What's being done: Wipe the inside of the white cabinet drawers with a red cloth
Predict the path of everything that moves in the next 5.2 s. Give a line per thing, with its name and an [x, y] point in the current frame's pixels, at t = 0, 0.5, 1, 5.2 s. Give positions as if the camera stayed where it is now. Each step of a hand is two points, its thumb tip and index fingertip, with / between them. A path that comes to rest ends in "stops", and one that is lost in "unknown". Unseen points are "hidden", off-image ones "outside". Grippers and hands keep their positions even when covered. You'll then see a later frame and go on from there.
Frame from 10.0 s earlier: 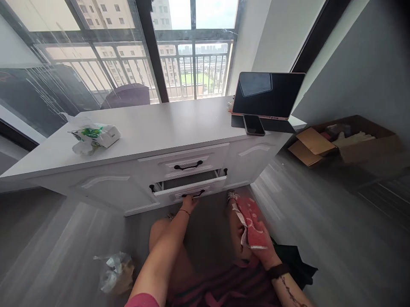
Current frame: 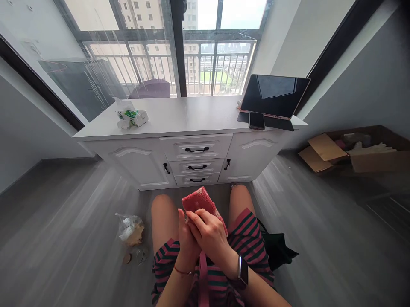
red cloth: [201, 206] [181, 199] [184, 186] [216, 165]
right hand: [190, 222]/[183, 215] [197, 201]/[202, 187] [192, 184]/[192, 184] unknown

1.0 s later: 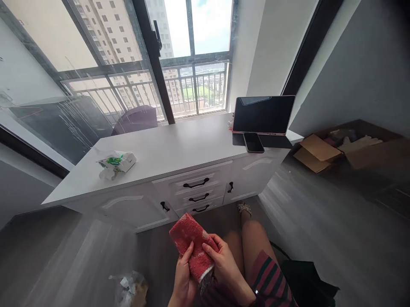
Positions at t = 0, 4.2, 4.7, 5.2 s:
red cloth: [193, 245] [223, 198] [215, 173] [211, 170]
left hand: [196, 243]/[196, 238] [227, 212]/[231, 199] [220, 179]/[221, 174] [211, 173]/[214, 167]

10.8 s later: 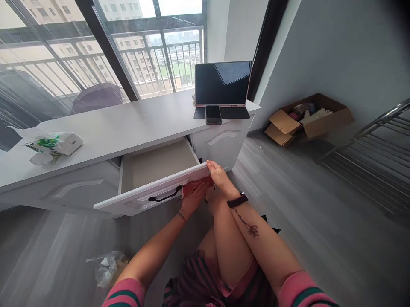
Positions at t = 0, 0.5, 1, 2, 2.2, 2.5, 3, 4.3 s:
red cloth: [196, 187] [165, 201] [107, 214] [171, 188] [151, 196] [112, 212] [140, 208] [157, 245]
left hand: [199, 195]/[209, 186] [164, 209]/[178, 200] [113, 224]/[128, 210] [175, 197]/[186, 186] [155, 205]/[167, 193] [118, 222]/[131, 207] [155, 205]/[137, 206] [154, 244]/[151, 238]

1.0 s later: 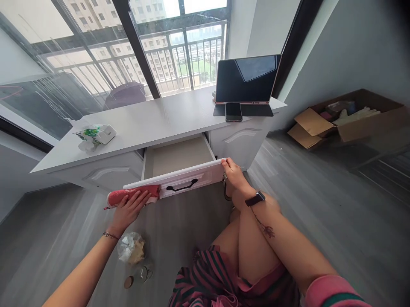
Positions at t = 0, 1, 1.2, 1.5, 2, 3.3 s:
red cloth: [133, 196] [188, 180] [170, 185] [137, 195] [160, 195] [172, 230]
left hand: [137, 206]/[150, 196] [192, 189]/[203, 180] [173, 194]/[185, 184] [142, 205]/[153, 193] [172, 195]/[157, 193] [170, 229]/[167, 223]

